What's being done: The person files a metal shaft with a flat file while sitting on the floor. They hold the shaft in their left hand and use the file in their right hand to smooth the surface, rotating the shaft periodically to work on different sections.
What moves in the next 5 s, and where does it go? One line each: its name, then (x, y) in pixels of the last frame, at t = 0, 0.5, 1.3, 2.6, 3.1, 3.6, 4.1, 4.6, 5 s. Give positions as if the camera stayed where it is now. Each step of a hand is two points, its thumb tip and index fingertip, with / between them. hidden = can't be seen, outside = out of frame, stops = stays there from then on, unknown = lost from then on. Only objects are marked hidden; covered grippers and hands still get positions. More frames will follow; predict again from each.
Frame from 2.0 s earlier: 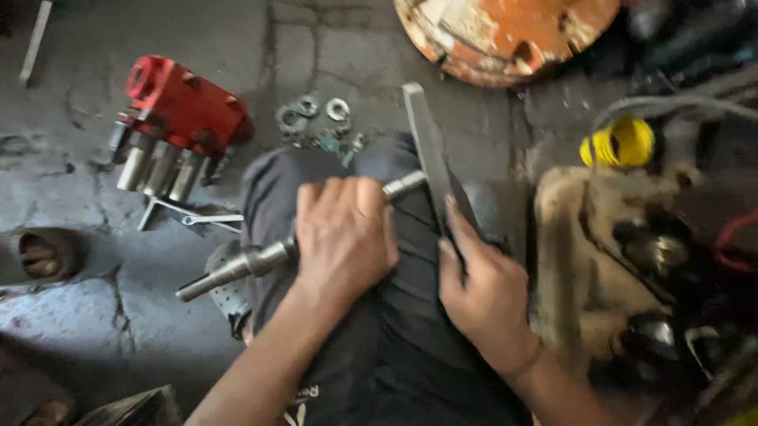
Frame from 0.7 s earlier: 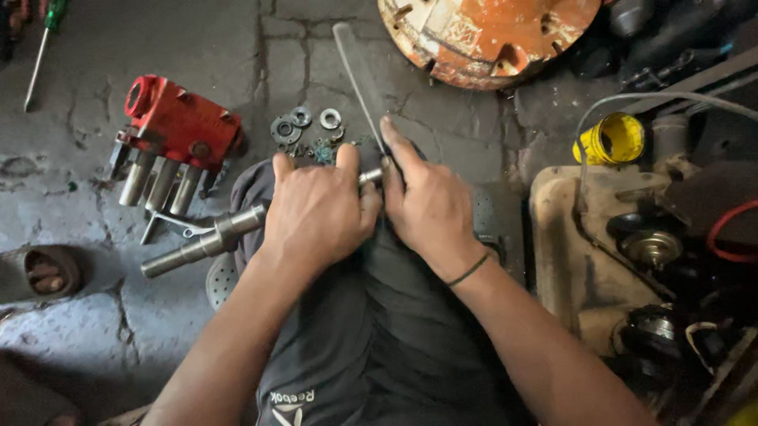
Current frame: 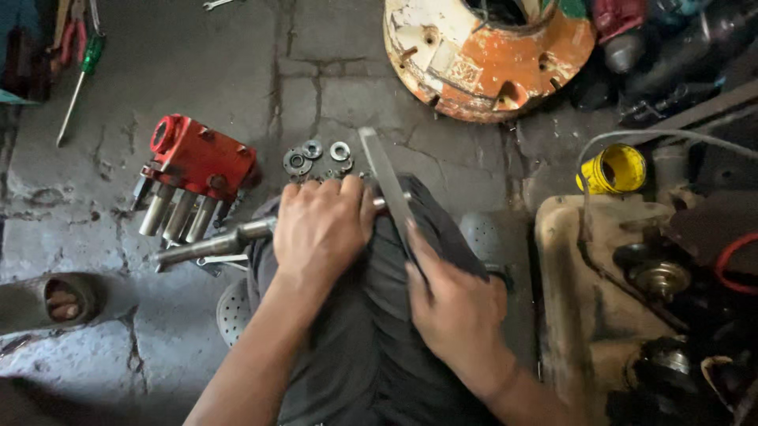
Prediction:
steel crankshaft: (282, 228) (278, 240) (279, 247) (273, 253) (284, 237) (297, 243) (296, 242) (307, 241) (303, 242)
flat metal file: (398, 213) (398, 214) (389, 160) (399, 210) (402, 215) (408, 149) (505, 118) (493, 194) (435, 185)
left hand: (374, 191)/(350, 197) (367, 195)/(345, 205) (365, 193)/(346, 206) (360, 196)/(340, 208) (354, 201)/(345, 206) (368, 197)/(353, 211) (369, 190)/(351, 204) (383, 188)/(363, 201) (381, 191)/(361, 202)
right hand: (408, 262)/(409, 213) (408, 271)/(410, 219) (397, 211)/(400, 165) (414, 267)/(413, 217) (409, 243)/(404, 193) (419, 161)/(425, 132) (501, 127)/(500, 116) (491, 198)/(488, 202) (450, 236)/(468, 191)

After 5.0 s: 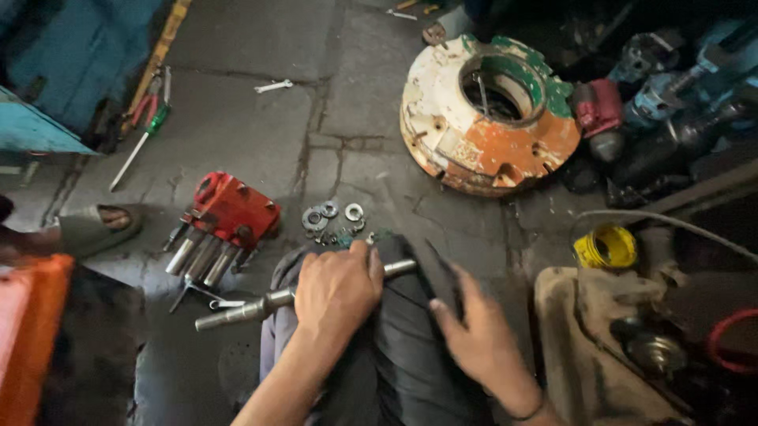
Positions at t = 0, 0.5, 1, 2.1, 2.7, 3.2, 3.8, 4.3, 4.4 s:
flat metal file: (426, 254) (398, 249) (398, 237) (398, 223) (395, 231) (396, 230) (402, 254) (408, 262) (406, 261)
right hand: (437, 301)/(456, 262) (409, 309)/(416, 262) (406, 296)/(411, 250) (404, 278)/(405, 239) (408, 283)/(408, 247) (409, 285)/(409, 248) (415, 318)/(416, 268) (419, 327)/(421, 280) (416, 322)/(418, 277)

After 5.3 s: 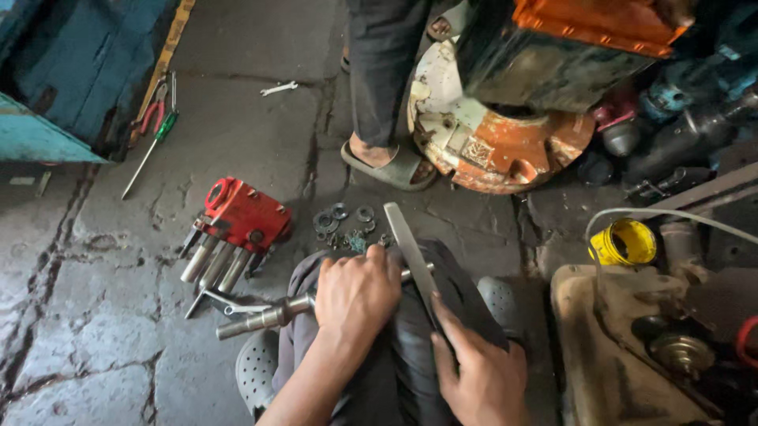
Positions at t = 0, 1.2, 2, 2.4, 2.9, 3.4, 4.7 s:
steel crankshaft: (322, 301) (322, 296) (317, 292) (316, 294) (316, 287) (322, 292) (340, 255)
flat metal file: (420, 273) (408, 242) (427, 261) (412, 219) (440, 223) (559, 235) (403, 156)
left hand: (392, 259)/(376, 269) (394, 250)/(377, 261) (393, 248)/(378, 262) (392, 249)/(377, 260) (383, 233)/(367, 249) (391, 250)/(371, 253) (333, 184)/(354, 215)
right hand: (436, 341)/(435, 291) (421, 294)/(421, 253) (436, 328)/(440, 281) (426, 281)/(430, 237) (434, 201)/(440, 178) (504, 287)/(507, 263) (371, 169)/(365, 179)

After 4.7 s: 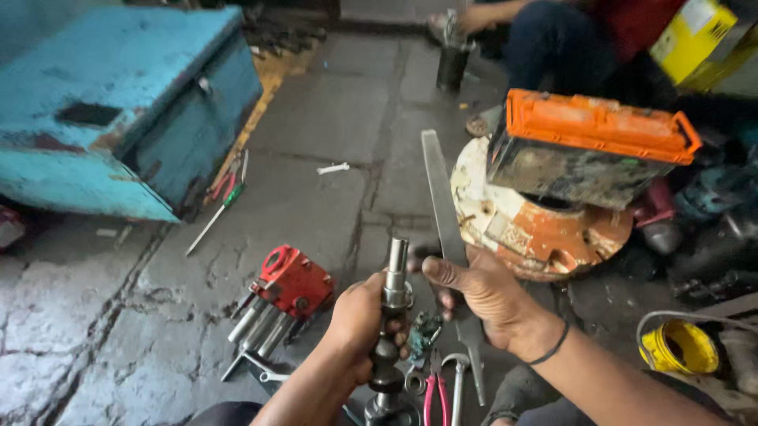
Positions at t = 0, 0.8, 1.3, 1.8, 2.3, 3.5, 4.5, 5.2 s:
steel crankshaft: (388, 337) (394, 318) (389, 343) (374, 343) (375, 336) (393, 344) (363, 328) (365, 339)
flat metal file: (451, 254) (476, 226) (483, 262) (454, 254) (464, 240) (452, 206) (454, 220) (462, 215)
left hand: (385, 271)/(403, 300) (424, 291)/(418, 307) (419, 307)/(412, 326) (399, 314)/(391, 329) (364, 291)/(398, 323) (383, 296)/(427, 342) (390, 301)/(371, 297) (374, 288)/(386, 306)
right hand: (424, 266)/(415, 270) (461, 211)/(440, 227) (460, 247)/(455, 261) (427, 248)/(431, 257) (443, 229)/(433, 232) (431, 238)/(416, 244) (453, 230)/(429, 244) (467, 238)/(457, 246)

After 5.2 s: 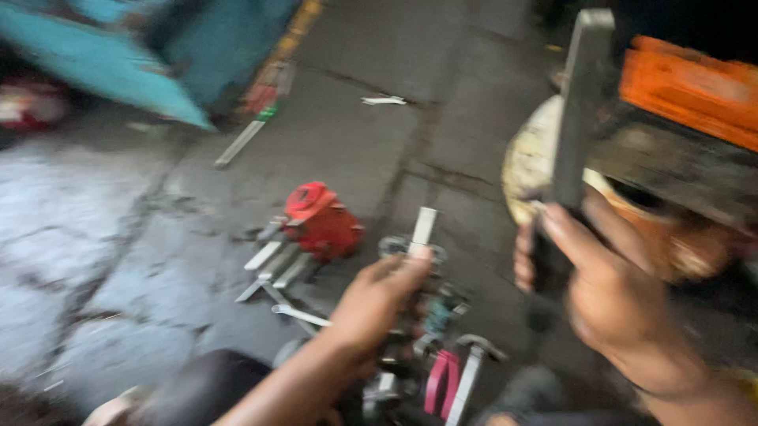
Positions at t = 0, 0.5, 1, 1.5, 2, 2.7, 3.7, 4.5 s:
steel crankshaft: (399, 314) (402, 288) (350, 267) (332, 231) (342, 232) (322, 231) (330, 224) (340, 218)
flat metal file: (565, 189) (478, 217) (514, 257) (453, 245) (449, 258) (428, 287) (423, 283) (407, 294)
left hand: (423, 257)/(431, 280) (440, 221)/(435, 253) (298, 183)/(323, 215) (278, 184)/(307, 192) (308, 184)/(328, 189) (284, 183)/(305, 190) (343, 197)/(350, 208) (359, 209)/(363, 214)
right hand: (564, 222)/(544, 228) (499, 242)/(501, 221) (503, 251)/(492, 240) (449, 296)/(439, 276) (444, 297)/(429, 275) (404, 315)/(399, 285) (444, 303)/(414, 274) (427, 314)/(406, 278)

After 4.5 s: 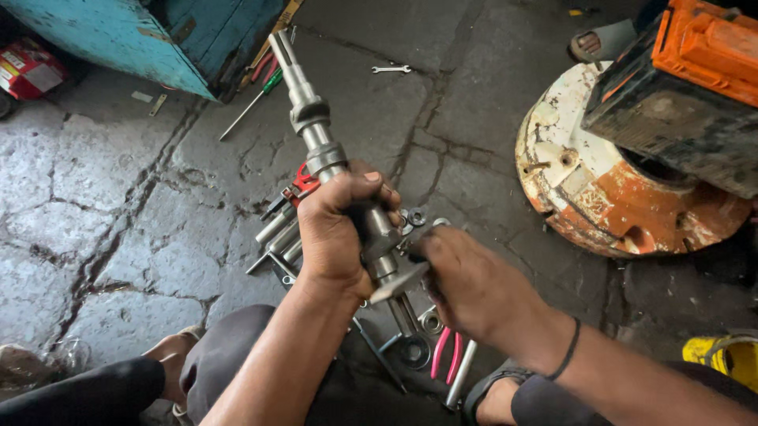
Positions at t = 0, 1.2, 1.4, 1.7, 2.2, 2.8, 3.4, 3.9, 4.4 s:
steel crankshaft: (346, 189) (346, 194) (339, 198) (330, 188) (294, 170) (312, 187) (355, 200) (353, 204) (346, 193)
flat metal file: (415, 270) (415, 288) (403, 304) (462, 228) (437, 286) (439, 281) (432, 303) (451, 307) (457, 289)
left hand: (367, 180)/(370, 186) (333, 168)/(353, 182) (339, 163)/(360, 182) (340, 160)/(358, 177) (314, 137)/(323, 156) (328, 146)/(334, 164) (376, 169)/(377, 192) stops
right hand: (434, 291)/(415, 253) (430, 280)/(421, 267) (408, 279)/(411, 267) (470, 243)/(482, 220) (446, 316)/(449, 275) (451, 302)/(444, 271) (436, 279)/(442, 275) (434, 288)/(446, 286) (444, 285)/(455, 279)

